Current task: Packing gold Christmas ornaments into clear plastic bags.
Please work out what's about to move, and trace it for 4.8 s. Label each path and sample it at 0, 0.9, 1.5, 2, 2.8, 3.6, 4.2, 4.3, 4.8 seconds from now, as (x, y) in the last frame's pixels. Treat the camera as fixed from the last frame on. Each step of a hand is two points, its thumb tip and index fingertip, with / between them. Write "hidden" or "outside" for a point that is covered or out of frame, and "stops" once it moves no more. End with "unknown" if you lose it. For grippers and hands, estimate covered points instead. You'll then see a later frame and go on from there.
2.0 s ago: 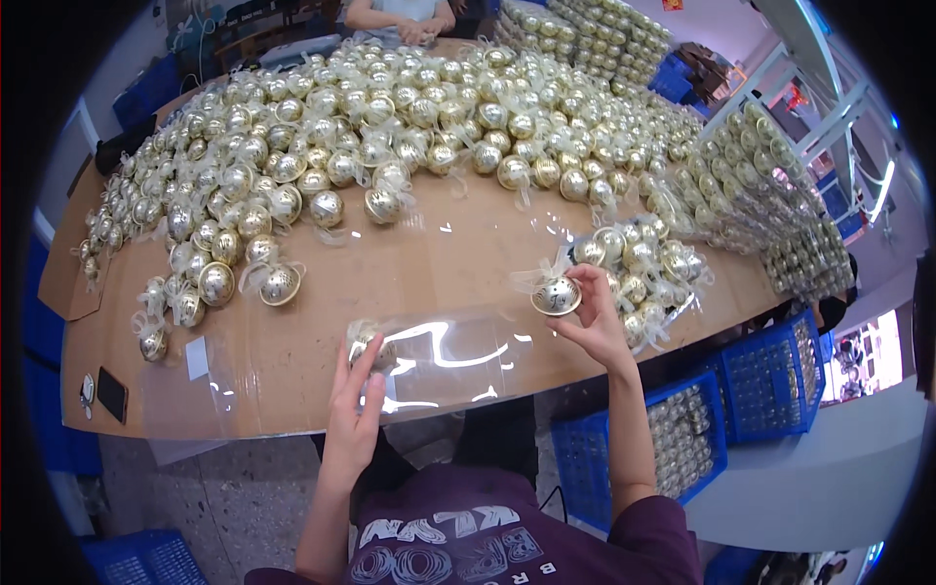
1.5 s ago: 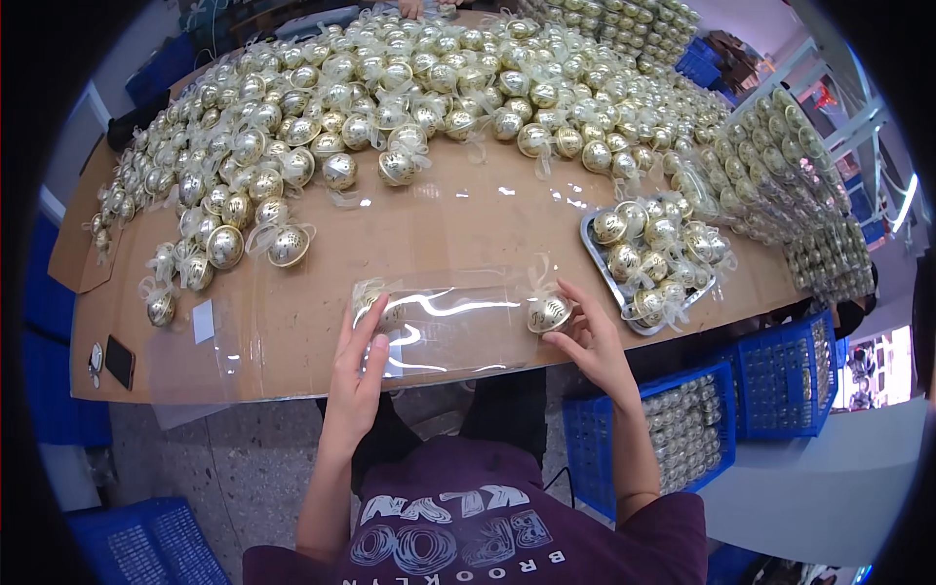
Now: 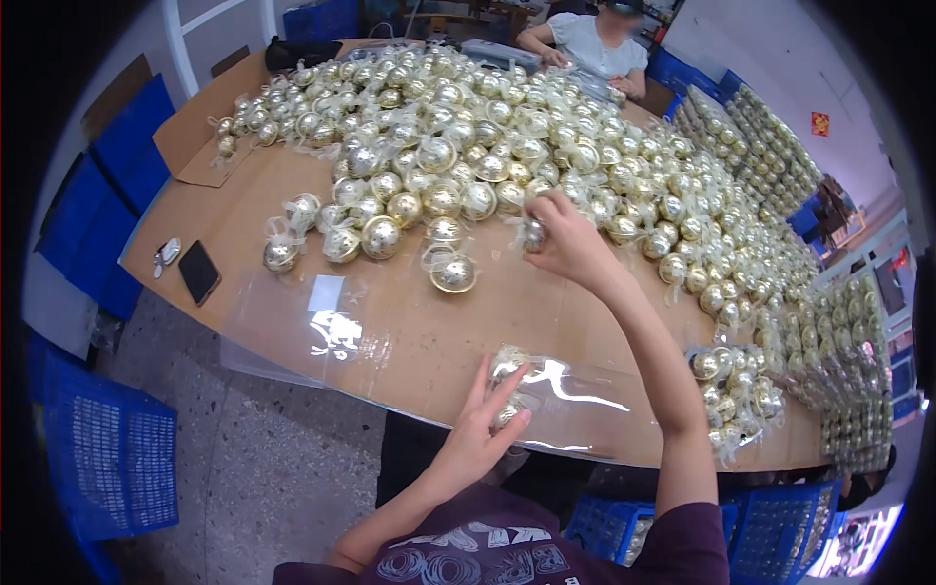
clear plastic package: (563, 409) (556, 402) (558, 401) (558, 405) (561, 401) (555, 398) stops
gold ball ornament: (534, 234) (613, 423) (551, 379) stops
gold ball ornament: (452, 271) (452, 271) (452, 271) (445, 268) (633, 414) hidden hidden hidden hidden
gold ball ornament: (568, 247) (568, 247) (568, 247) (568, 247) (568, 247) (568, 247) (649, 347) (660, 357) (705, 321)
gold ball ornament: (578, 227) (578, 227) (578, 227) (578, 227) (578, 227) (578, 227) (579, 324) (609, 344) (671, 348)
left hand: (527, 415)/(523, 369) (514, 408)/(512, 361) (522, 426)/(564, 392) (535, 422)/(569, 390) (567, 388)/(557, 367) (578, 423)/(559, 383) (569, 417)/(552, 377) stops
right hand: (536, 251)/(524, 218) (605, 439)/(619, 394) (598, 394)/(589, 373) (440, 289)/(464, 245) (619, 433)/(631, 390) (582, 261)/(589, 266) (629, 366)/(651, 326) (639, 374)/(659, 337) (680, 336)/(700, 288)

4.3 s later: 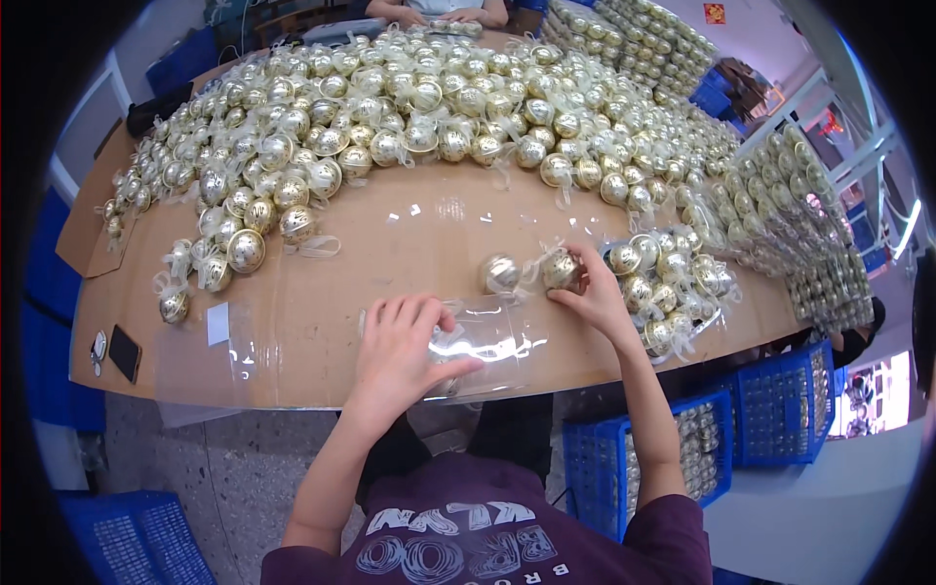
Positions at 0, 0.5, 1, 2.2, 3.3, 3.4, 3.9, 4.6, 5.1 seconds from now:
clear plastic package: (453, 345) (450, 350) (453, 348) (450, 349) (450, 349) (450, 349) (462, 348) (485, 323) (448, 344)
gold ball ornament: (560, 269) (585, 213) (599, 148) (568, 326) (540, 345) (530, 341) (471, 317) stops
gold ball ornament: (500, 273) (560, 255) (544, 210) hidden hidden hidden hidden hidden hidden
gold ball ornament: (174, 306) (174, 306) (174, 306) (174, 306) (174, 306) (174, 306) (174, 306) (173, 311) (471, 269)
left hand: (475, 363)/(440, 328) (474, 365)/(437, 331) (476, 368)/(442, 332) (217, 317)/(162, 319) (281, 310)/(263, 284) (360, 326)/(345, 289) (467, 350)/(490, 318) (495, 339)/(508, 309) (463, 347)/(474, 320)
right hand: (551, 294)/(561, 249) (575, 239)/(578, 181) (598, 165)/(589, 127) (553, 346)/(580, 303) (529, 369)/(541, 323) (522, 365)/(532, 321) (534, 301)/(530, 278) (183, 324)/(182, 284) (458, 277)/(454, 223)

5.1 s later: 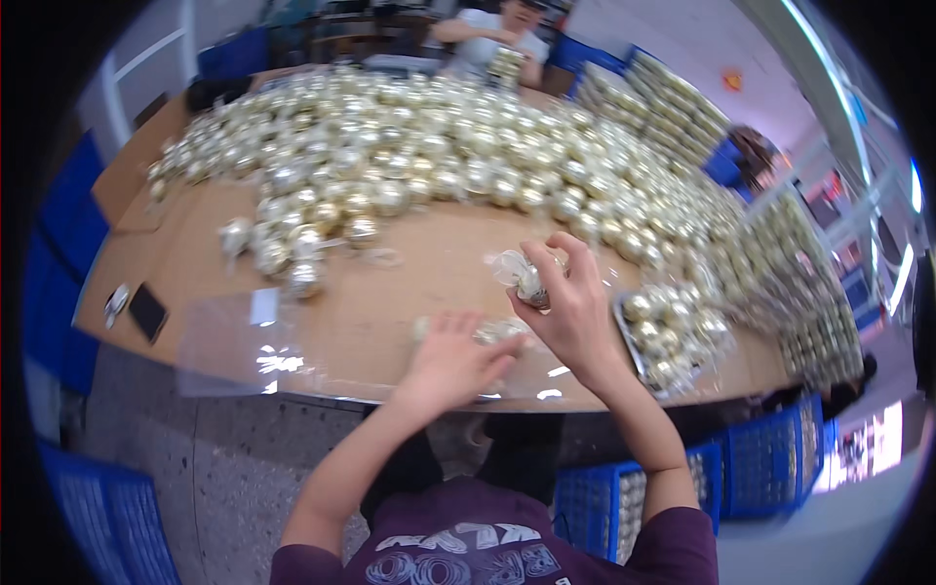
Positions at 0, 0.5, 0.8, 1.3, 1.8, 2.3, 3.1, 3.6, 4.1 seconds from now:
clear plastic package: (490, 358) (500, 361) (496, 362) (495, 355) (529, 344) (540, 340) (537, 344) (542, 354) (546, 370)
gold ball ornament: (507, 335) (507, 335) (507, 335) (534, 327) (518, 324) hidden hidden hidden hidden
gold ball ornament: (537, 287) (576, 368) (533, 384) (531, 374) (560, 344) hidden hidden hidden hidden
left hand: (505, 361)/(516, 340) (500, 360)/(517, 336) (503, 362)/(521, 337) (535, 400)/(562, 325) (516, 355)/(485, 313) (521, 308)/(490, 295) (530, 330)/(491, 306) (539, 334)/(529, 280) (534, 403)/(541, 367)
right hand: (516, 296)/(525, 250) (572, 396)/(577, 347) (554, 396)/(534, 359) (549, 372)/(554, 335) (575, 364)/(575, 335) (574, 328)/(576, 306) (563, 338)/(568, 325) (566, 334)/(575, 336) (563, 407)/(575, 368)

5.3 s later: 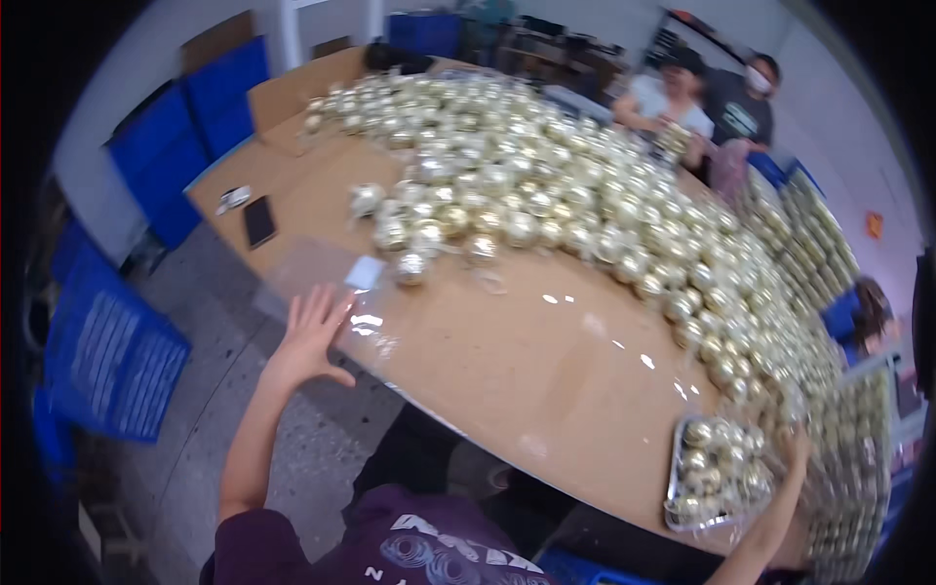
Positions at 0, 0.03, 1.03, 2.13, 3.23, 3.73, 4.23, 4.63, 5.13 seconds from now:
clear plastic package with label: (329, 292) (323, 299) (464, 453) (620, 421) (610, 426) (587, 443) (590, 444) (595, 448) (593, 459)
left hand: (351, 354)/(341, 295) (343, 351)/(339, 299) (461, 521)/(519, 464) (579, 395)/(588, 318) (573, 452)/(560, 387) (544, 440)/(514, 397) (573, 426)/(539, 398) (582, 429)/(551, 398) (564, 442)/(559, 410)
right hand: (781, 437)/(795, 425) (785, 429)/(799, 416) (518, 444)/(542, 417) (633, 462)/(680, 397) (649, 452)/(640, 432) (612, 480)/(631, 458) (595, 457)/(611, 436) (599, 458)/(612, 441) (600, 448)/(615, 436)

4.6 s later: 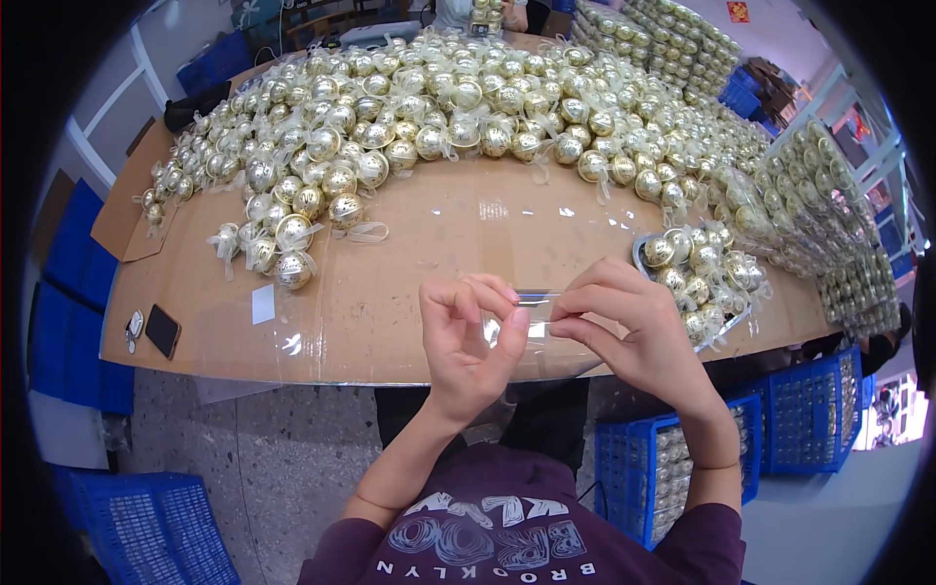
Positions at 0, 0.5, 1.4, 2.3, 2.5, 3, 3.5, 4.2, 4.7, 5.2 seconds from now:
clear plastic package with label: (534, 333) (539, 343) (521, 366) (460, 296) (473, 308) (473, 354) (497, 331) stops
gold ball ornament: hidden hidden hidden (615, 223) (599, 280) (465, 365) (438, 306) (429, 308) stops
gold ball ornament: hidden hidden hidden (616, 167) (616, 167) (616, 167) (616, 167) (634, 172) (635, 284) (603, 311)
left hand: (526, 318)/(473, 306) (516, 341)/(487, 313) (513, 402)/(529, 373) (400, 305)/(400, 289) (428, 312)/(419, 271) (433, 343)/(431, 293) (449, 345)/(460, 309) (443, 348)/(457, 315) (439, 338)/(450, 307) (437, 339)/(449, 306)
right hand: (562, 337)/(563, 312) (558, 326)/(566, 306) (553, 416)/(544, 375) (605, 235)/(624, 204) (579, 308)/(603, 267) (481, 393)/(455, 341) (455, 328)/(444, 290) (630, 194)/(630, 159) (648, 305)/(619, 261) (608, 335)/(618, 289)

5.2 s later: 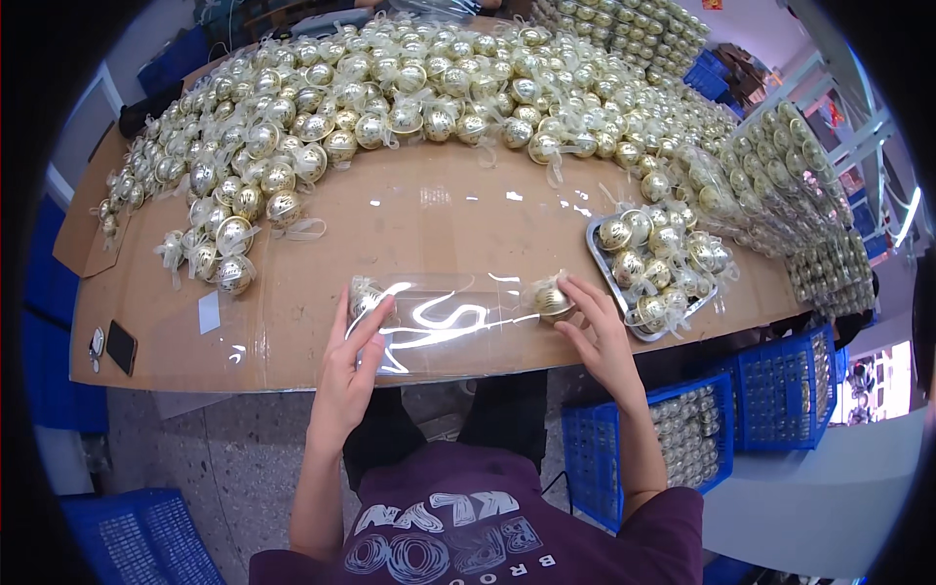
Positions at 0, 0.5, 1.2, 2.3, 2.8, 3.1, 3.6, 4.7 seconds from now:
gold ball ornament: (553, 300) (484, 352) (381, 369) (381, 369) hidden hidden hidden hidden
gold ball ornament: hidden hidden hidden hidden hidden (481, 90) (466, 133) (426, 355)
left hand: (377, 338)/(389, 302) (381, 335)/(390, 300) (404, 369)/(385, 319) (403, 367)/(396, 318) (402, 377)/(407, 328) (403, 373)/(409, 324) (406, 368)/(408, 333) (415, 328)/(412, 291)
right hand: (564, 323)/(571, 274) (508, 372)/(493, 320) (486, 207)/(479, 201) (446, 355)/(447, 298) (509, 318)/(484, 290) (453, 86)/(479, 105) (459, 158)/(470, 110) (453, 377)/(435, 334)

